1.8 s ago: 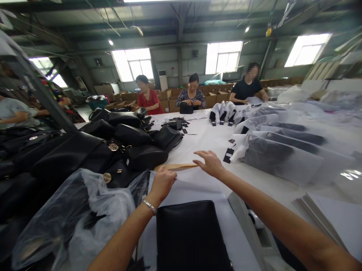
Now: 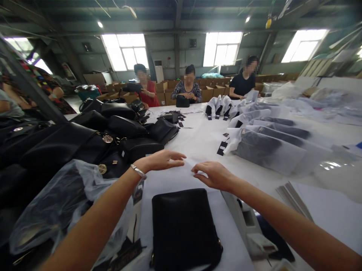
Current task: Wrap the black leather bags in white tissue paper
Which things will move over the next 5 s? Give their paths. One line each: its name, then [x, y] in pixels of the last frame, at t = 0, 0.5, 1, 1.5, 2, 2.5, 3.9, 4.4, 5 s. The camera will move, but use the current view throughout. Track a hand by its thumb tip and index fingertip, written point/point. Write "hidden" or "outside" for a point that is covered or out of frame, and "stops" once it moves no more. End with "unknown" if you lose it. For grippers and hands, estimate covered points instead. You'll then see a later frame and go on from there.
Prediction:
black leather bag: [184, 227] [184, 227] [184, 227] [184, 227] [184, 227] [184, 227] [193, 240] [188, 237] [184, 233]
large white tissue paper sheet: [178, 181] [186, 206] [184, 214] [187, 215] [189, 222] [187, 221] [190, 233] [190, 228] [190, 223]
left hand: [181, 164]/[184, 158] [151, 219]/[169, 209] [171, 246]/[171, 229] [189, 265]/[191, 234] outside/[190, 238] outside/[186, 231] [172, 221]/[177, 216] unknown
right hand: [196, 176]/[193, 174] [216, 205]/[209, 208] [218, 231]/[204, 226] outside outside outside [200, 212]/[202, 211] unknown

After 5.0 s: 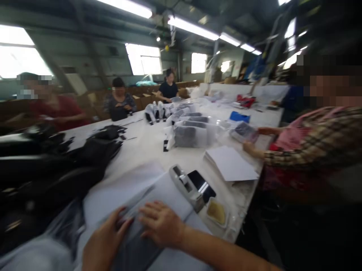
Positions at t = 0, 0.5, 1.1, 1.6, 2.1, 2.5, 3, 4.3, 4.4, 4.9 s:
strip of clear tape: hidden hidden hidden [191, 189] [201, 204] [202, 200] [184, 198] [188, 184] [194, 189] [197, 199]
left hand: [129, 215]/[131, 206] [131, 231]/[135, 216] [138, 234]/[138, 216] stops
right hand: [140, 243]/[136, 222] [143, 241]/[136, 219] [193, 191]/[193, 192] [197, 196]/[197, 196] [201, 203]/[202, 207] [204, 199]/[205, 205] [186, 201]/[184, 202] [188, 183]/[189, 182] [193, 190]/[194, 192] [201, 201]/[199, 199]

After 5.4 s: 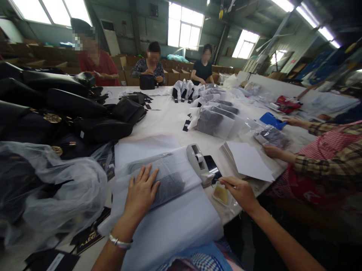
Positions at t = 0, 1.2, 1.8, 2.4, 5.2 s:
black leather bag: [158, 181] [158, 181] [158, 181] [148, 159] hidden
large white tissue paper sheet: [158, 179] [158, 179] [158, 179] [148, 156] hidden
left hand: [156, 182]/[157, 169] [135, 175]/[131, 158] [157, 166]/[154, 153] [124, 171]/[118, 158] outside
right hand: [221, 182]/[218, 181] [140, 170]/[143, 159] [168, 209]/[159, 180] [165, 160]/[157, 144] [135, 251]/[120, 233]

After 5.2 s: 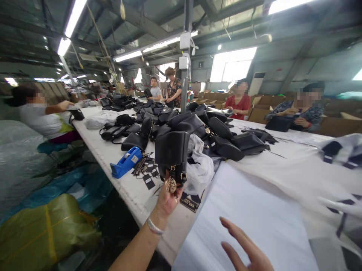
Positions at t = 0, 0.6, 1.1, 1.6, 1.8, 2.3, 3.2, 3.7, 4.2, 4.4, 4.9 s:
black leather bag with gold charm: [171, 154] [244, 199] [252, 228] outside outside outside outside outside outside outside outside
black hang tag with string: [165, 193] [165, 193] [165, 193] [171, 195] [171, 195] [188, 209] outside outside outside outside hidden
left hand: [169, 173]/[172, 169] [267, 260]/[271, 247] [177, 201]/[176, 200] [163, 182]/[162, 180] [165, 174]/[164, 174] [191, 202]/[192, 200] outside [241, 240]/[241, 222] [249, 259]/[243, 244] [243, 253]/[238, 242] [243, 262]/[242, 253]
right hand: [221, 240]/[219, 217] [277, 236]/[285, 226] unknown

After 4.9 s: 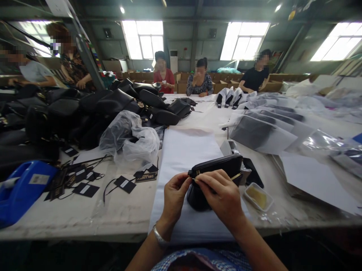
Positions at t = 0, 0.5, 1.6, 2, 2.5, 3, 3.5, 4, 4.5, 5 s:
black hang tag with string: hidden hidden hidden hidden hidden [209, 210] [213, 197] [197, 186] [178, 184] [171, 194]
left hand: [192, 179]/[190, 175] [190, 178]/[190, 172] [179, 168]/[181, 171] [179, 170]/[181, 170] [184, 173]/[185, 172] [176, 175]/[176, 164] [180, 175]/[174, 157] [174, 177]/[172, 161] [184, 183]/[189, 171] [161, 184]/[161, 170]
right hand: [200, 182]/[196, 179] [196, 178]/[190, 176] [197, 180]/[193, 167] [189, 176]/[183, 175] [191, 175]/[184, 172] [198, 177]/[193, 166] [213, 200]/[206, 187] [197, 189]/[191, 186] [196, 186]/[190, 180] [205, 175]/[203, 164]

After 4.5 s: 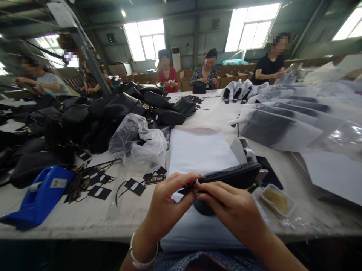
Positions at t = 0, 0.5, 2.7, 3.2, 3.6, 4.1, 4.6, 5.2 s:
black leather bag with gold charm: [226, 185] [219, 183] hidden hidden hidden [216, 168] stops
black hang tag with string: [188, 188] [180, 198] hidden hidden [181, 188] [181, 188] hidden hidden
small white tissue paper piece: hidden hidden hidden [75, 143] [132, 177] [236, 211] [209, 199] [197, 197]
left hand: [194, 190]/[199, 176] [170, 189]/[169, 175] [89, 157]/[84, 156] [70, 144]/[70, 143] [116, 171]/[121, 165] [195, 183]/[189, 174] [191, 186]/[187, 181] [178, 187]/[173, 178]
right hand: [208, 192]/[200, 186] [216, 179]/[213, 167] unknown

